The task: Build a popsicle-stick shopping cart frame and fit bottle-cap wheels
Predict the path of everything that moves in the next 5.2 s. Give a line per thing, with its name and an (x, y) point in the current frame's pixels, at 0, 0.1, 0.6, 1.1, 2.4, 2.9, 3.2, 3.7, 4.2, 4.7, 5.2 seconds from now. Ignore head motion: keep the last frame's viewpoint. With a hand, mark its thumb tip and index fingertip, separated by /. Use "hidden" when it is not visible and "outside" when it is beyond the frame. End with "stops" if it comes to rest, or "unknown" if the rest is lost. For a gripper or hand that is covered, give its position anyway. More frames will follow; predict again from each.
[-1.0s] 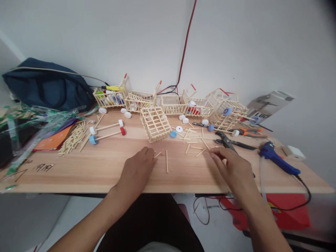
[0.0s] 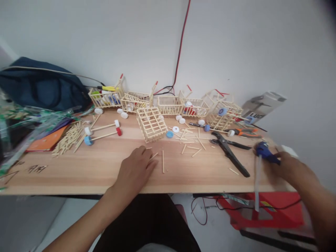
blue hot glue gun: (267, 154) (265, 152) (262, 159) (255, 175) (179, 165) (179, 166) (178, 166) (176, 165) (179, 165) (179, 166) (178, 169)
thin wooden stick: (154, 156) (154, 156) (150, 152) (148, 167) (146, 162) stops
left hand: (152, 159)/(151, 159) (152, 159)/(151, 160) (148, 154)/(149, 156) (153, 161)/(154, 161) (152, 160)/(148, 161) (150, 160)/(148, 162) (150, 160)/(149, 162) (152, 159)/(149, 162) (154, 158)/(150, 161) (153, 158)/(150, 161) (151, 160)/(149, 161)

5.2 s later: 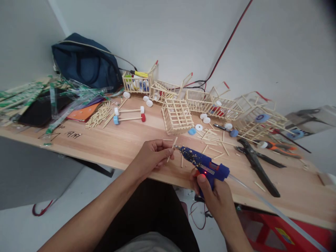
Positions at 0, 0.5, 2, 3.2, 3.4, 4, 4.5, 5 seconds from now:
blue hot glue gun: (206, 165) (205, 165) (205, 166) (204, 165) (204, 165) (212, 168) (223, 179) (234, 177)
thin wooden stick: (172, 149) (171, 149) (172, 150) (171, 150) (171, 150) (175, 147) (183, 158) (193, 156)
left hand: (177, 150)/(173, 151) (178, 149)/(172, 153) (176, 150)/(172, 155) (176, 150)/(173, 154) (177, 150)/(173, 154) (179, 152)/(178, 154) (188, 168)/(184, 167) (198, 164)/(192, 163)

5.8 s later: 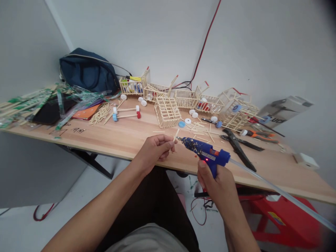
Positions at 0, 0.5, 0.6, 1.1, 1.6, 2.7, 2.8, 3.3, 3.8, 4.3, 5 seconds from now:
blue hot glue gun: (207, 152) (207, 152) (207, 151) (207, 151) (264, 152) (266, 152) (266, 153) (261, 156) stops
thin wooden stick: (175, 138) (172, 138) (172, 138) (170, 137) (165, 136) (163, 136) (159, 135) (149, 133) (148, 133) (147, 134) (151, 136)
short thin wooden stick: (158, 132) (158, 132) (158, 132) (158, 132) (158, 132) (158, 132) (158, 132) (158, 132) (158, 134) (153, 145) (171, 138)
left hand: (177, 143)/(175, 145) (175, 143)/(174, 145) (174, 143)/(173, 146) (172, 142)/(170, 147) (168, 140)/(166, 142) (167, 140)/(164, 142) (163, 140)/(161, 142) (152, 137)/(152, 138) (149, 137)/(151, 139) (151, 137)/(152, 139) (154, 141)/(155, 141)
right hand: (199, 161)/(202, 179) (199, 161)/(203, 180) (199, 160)/(203, 180) (196, 159)/(201, 180) (252, 161)/(259, 157) (265, 160)/(269, 151) (267, 162)/(271, 152) (223, 141)/(218, 135) (163, 133)/(163, 135) (158, 149)/(159, 148) (174, 139)/(172, 139)

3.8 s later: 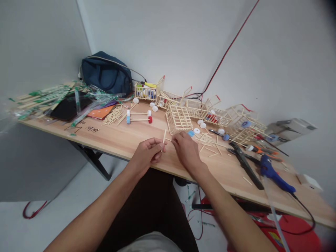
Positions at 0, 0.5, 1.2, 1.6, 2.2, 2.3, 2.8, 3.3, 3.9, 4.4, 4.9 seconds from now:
thin wooden stick: (164, 139) (164, 140) (167, 142) (179, 151) (184, 153) stops
short thin wooden stick: (169, 141) (166, 151) (185, 146) (191, 150) (187, 152) stops
left hand: (166, 144)/(165, 146) (167, 144)/(167, 145) (170, 148)/(170, 148) (181, 156)/(181, 155) (186, 158)/(185, 158) (186, 158)/(185, 159) (187, 159)/(184, 160) (184, 161)/(183, 161) stops
right hand: (174, 140)/(173, 142) (170, 156)/(170, 154) (188, 148)/(185, 148) (192, 151)/(192, 152) (189, 152)/(189, 154) (189, 152)/(189, 154) (188, 151)/(189, 153) (186, 153)/(188, 152) (186, 153)/(186, 153) (186, 153)/(186, 153) (189, 152)/(186, 150)

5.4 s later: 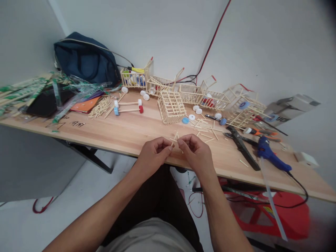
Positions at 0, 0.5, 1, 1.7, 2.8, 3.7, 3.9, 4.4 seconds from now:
thin wooden stick: (174, 141) (172, 141) (171, 141) (173, 142) (169, 144) (166, 142) stops
thin wooden stick: (180, 147) (180, 147) (180, 147) (180, 147) (180, 147) (180, 142) (178, 140) (180, 142)
left hand: (175, 148)/(173, 150) (175, 147)/(171, 151) (175, 146)/(170, 150) (175, 147)/(172, 151) (171, 142)/(166, 151) (168, 140)/(164, 149) stops
right hand: (178, 141)/(180, 144) (179, 142)/(180, 147) (183, 138)/(178, 144) (177, 143)/(178, 149) (174, 146)/(175, 151) (181, 145)/(184, 148) (183, 145)/(184, 148) (188, 147)/(186, 150)

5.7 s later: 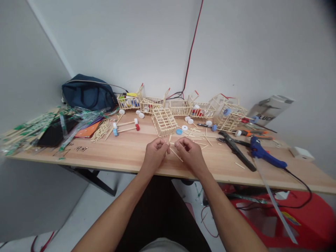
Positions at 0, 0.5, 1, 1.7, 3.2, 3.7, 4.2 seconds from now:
short thin wooden stick: (173, 143) (173, 144) (176, 146) (176, 148) stops
right hand: (177, 143)/(178, 149) (176, 144)/(177, 149) (177, 142)/(177, 145) stops

